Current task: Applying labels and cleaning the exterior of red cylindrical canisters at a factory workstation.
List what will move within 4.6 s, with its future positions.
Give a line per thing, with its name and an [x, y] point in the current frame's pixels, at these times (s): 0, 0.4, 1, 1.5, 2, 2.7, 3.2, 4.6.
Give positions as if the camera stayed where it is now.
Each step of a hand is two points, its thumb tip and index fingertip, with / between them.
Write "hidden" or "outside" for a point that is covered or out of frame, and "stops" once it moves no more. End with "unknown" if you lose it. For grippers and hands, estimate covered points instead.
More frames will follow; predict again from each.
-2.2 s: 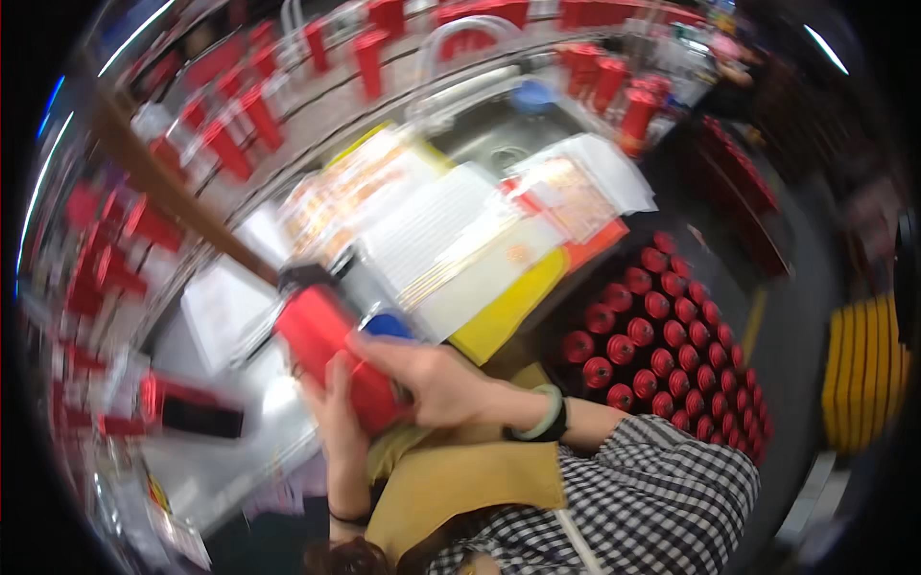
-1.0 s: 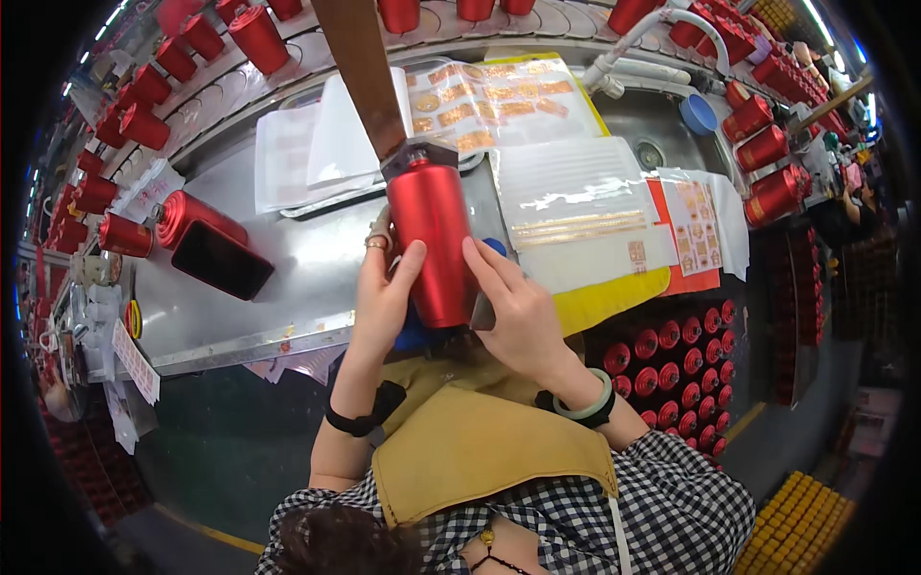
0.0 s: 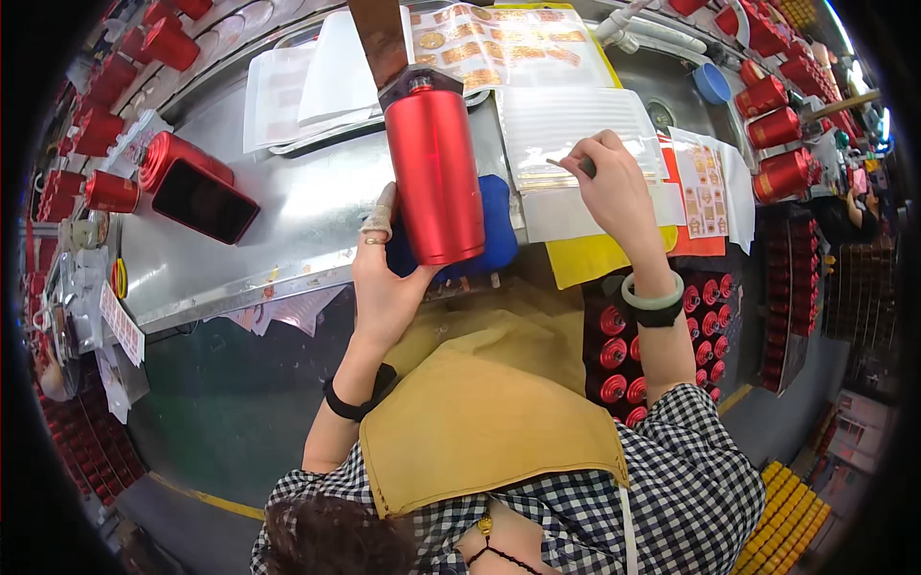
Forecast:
dark flat scraper card: [586, 167] [585, 209] [563, 266] [550, 266] [545, 268] [532, 271] [524, 256] [528, 253]
thin gold decal strip: [557, 164] [521, 197] [501, 252] [491, 253] [485, 259] [463, 268] [460, 257] [463, 257]
left hand: [444, 253]/[393, 188] [450, 248]/[401, 177] [447, 250]/[395, 186] [438, 253]/[392, 191] [434, 259]/[393, 193] [436, 262]/[394, 194] [445, 261]/[393, 194] [445, 260]/[443, 251]
right hand: [571, 166]/[577, 164] [546, 202]/[553, 201] [517, 261]/[530, 261] [503, 260]/[514, 258] [496, 266]/[506, 261] [479, 272]/[489, 266] [479, 255]/[488, 253] [483, 252]/[493, 250]

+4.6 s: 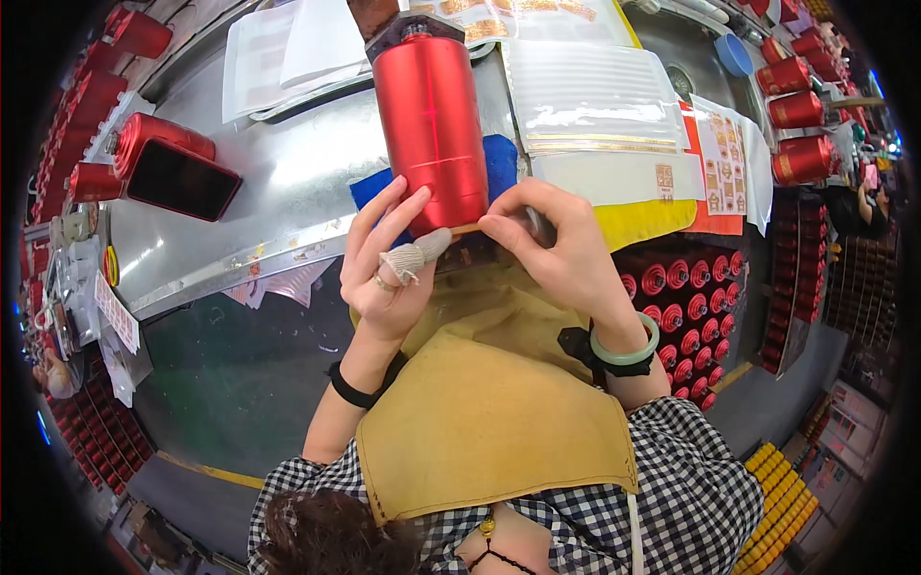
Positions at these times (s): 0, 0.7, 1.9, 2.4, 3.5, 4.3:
left hand: [443, 231]/[441, 222] [442, 230]/[443, 217] [439, 230]/[423, 204] [436, 228]/[426, 206] [436, 230]/[416, 203] [437, 229]/[416, 201]
right hand: [486, 224]/[497, 221] [502, 213]/[514, 213] [500, 219]/[510, 216] [499, 216]/[508, 213] [489, 221]/[502, 217] [492, 222]/[507, 219]

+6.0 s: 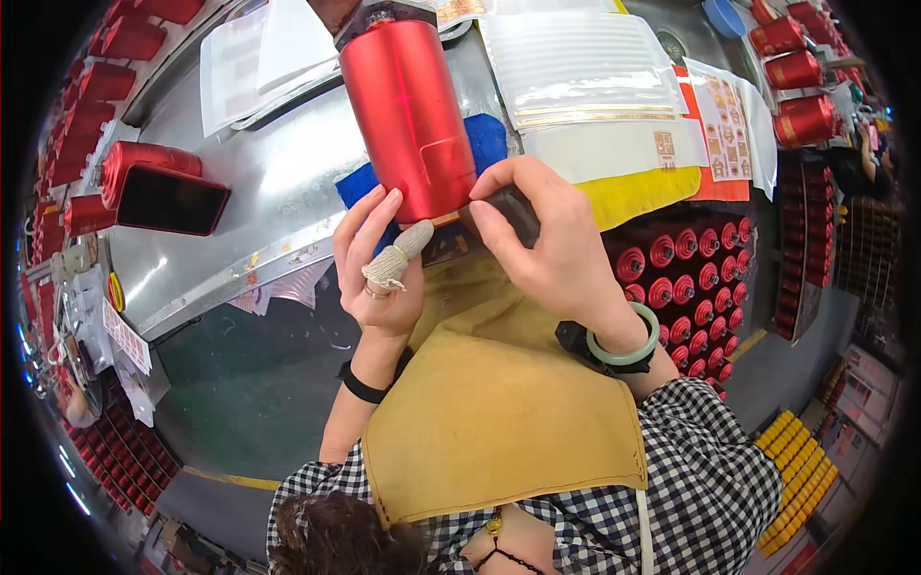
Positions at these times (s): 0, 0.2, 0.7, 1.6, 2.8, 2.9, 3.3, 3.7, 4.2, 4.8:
red cylindrical canister: [409, 121] [409, 119] [410, 119] [410, 119] [408, 114] [407, 118] [414, 109] [410, 98] [407, 109] [414, 113]
dark flat scraper card: [515, 214] [508, 214] [523, 205] [507, 212] [576, 544] [577, 547] [563, 559] [545, 574] outside [524, 146]
left hand: [418, 222]/[407, 206] [421, 221]/[413, 207] [419, 221]/[410, 203] [416, 225]/[411, 195] [445, 241]/[425, 201] [448, 233]/[413, 194] [442, 244]/[428, 209] [459, 248]/[444, 213] [444, 240]/[419, 204] [451, 213]/[381, 142]
right hand: [478, 210]/[489, 196] [463, 215]/[484, 199] [482, 198]/[495, 192] [464, 214]/[484, 198] outside outside outside outside outside [552, 162]/[544, 127]

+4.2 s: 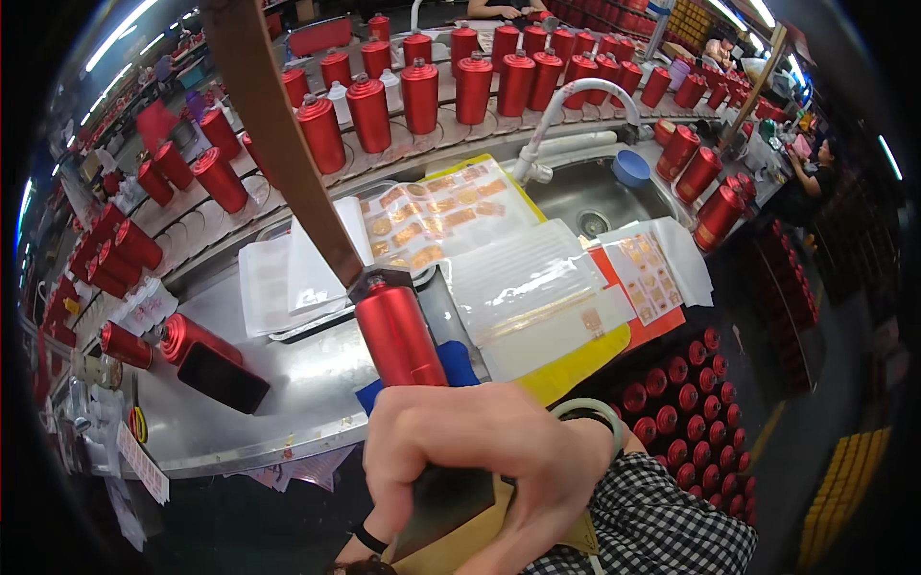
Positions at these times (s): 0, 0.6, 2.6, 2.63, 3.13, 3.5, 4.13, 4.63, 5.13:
dark flat scraper card: [446, 506] [470, 358] [448, 420] [448, 421] [452, 415] [453, 414] [449, 415] [456, 418] [463, 416]
left hand: [436, 427]/[413, 403] [437, 407]/[385, 363] [423, 400]/[411, 358] [424, 402]/[404, 361] [420, 409]/[380, 370] [420, 419]/[379, 373] [421, 409]/[381, 368] [418, 409]/[372, 370] [433, 423]/[368, 368]
right hand: outside/[395, 509] [490, 363]/[478, 344] [466, 410]/[450, 410] [468, 409]/[452, 409] [474, 405]/[459, 406] [473, 403]/[461, 404] [470, 402]/[456, 404] [481, 406]/[465, 408] [485, 408]/[466, 410]

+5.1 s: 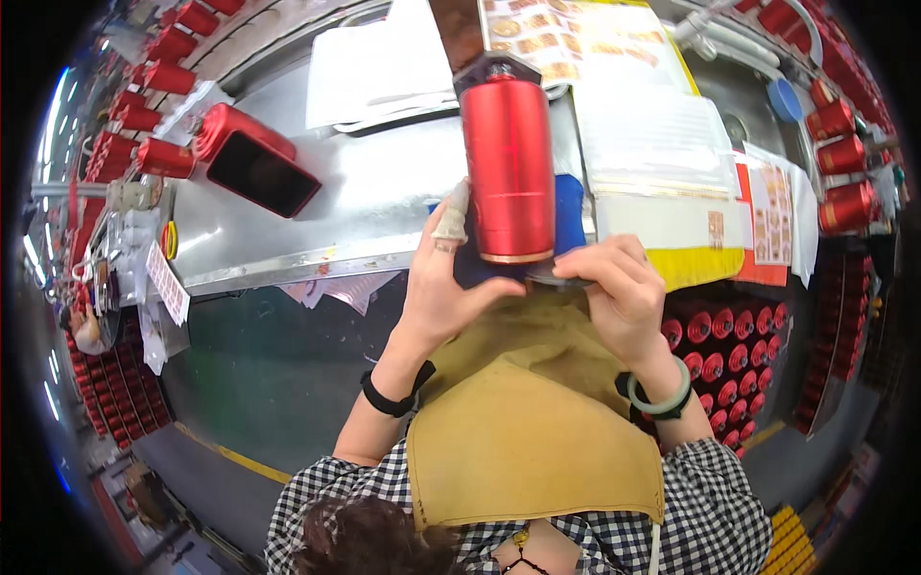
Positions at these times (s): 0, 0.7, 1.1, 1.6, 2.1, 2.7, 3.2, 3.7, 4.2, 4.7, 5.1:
dark flat scraper card: [555, 276] [588, 246] [620, 220] [686, 161] hidden hidden hidden hidden [637, 175] [626, 195] [613, 207]
translucent label with round gold emblem: hidden hidden hidden hidden hidden [737, 128] [675, 65] [676, 26] [566, 186] [529, 193] [515, 215]
left hand: [511, 272]/[454, 182] [277, 150]/[226, 181] [413, 217]/[300, 165] [517, 251]/[456, 162] [517, 256]/[468, 168] [508, 260]/[463, 172] [504, 255]/[460, 170] [522, 255]/[460, 163] [539, 232]/[481, 115] [483, 207]/[448, 156] [447, 226]/[445, 213]
right hand: [582, 276]/[563, 270] [592, 248]/[591, 233] [625, 230]/[616, 204] [668, 157]/[669, 150] [650, 65]/[646, 46] [720, 96]/[721, 110] [657, 56]/[673, 68] [707, 22]/[702, 12] [609, 164]/[561, 138] [585, 230]/[579, 213] [572, 216]/[578, 225]

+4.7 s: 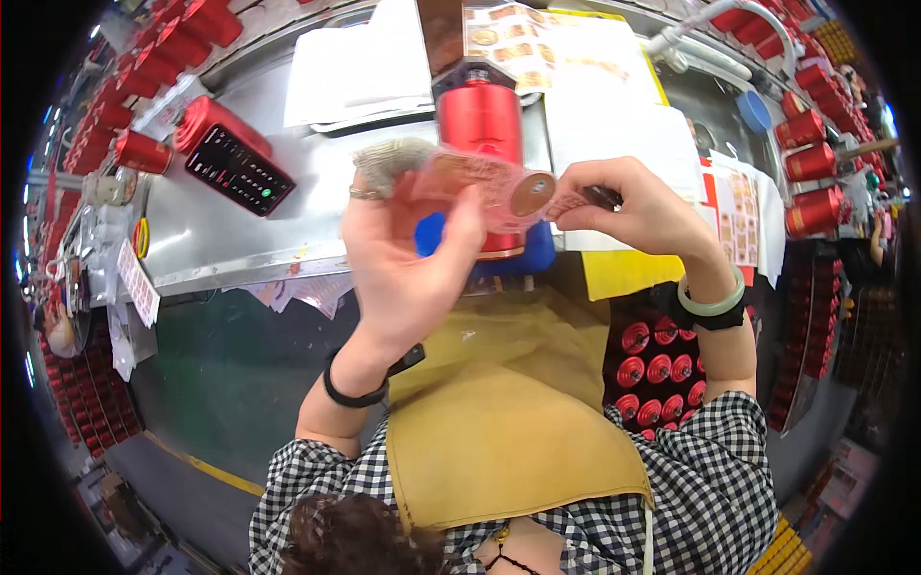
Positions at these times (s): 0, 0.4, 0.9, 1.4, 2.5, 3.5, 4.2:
dark flat scraper card: [602, 197] [588, 210] [579, 214] [591, 252] [576, 218] stops
translucent label with round gold emblem: [511, 191] [493, 215] stops
left hand: [469, 202]/[440, 151] [428, 225]/[425, 212] [445, 216]/[438, 192] stops
right hand: [562, 230]/[556, 214] [548, 218]/[553, 227] [538, 211]/[536, 218] [573, 200]/[542, 216] [534, 211]/[532, 218] stops

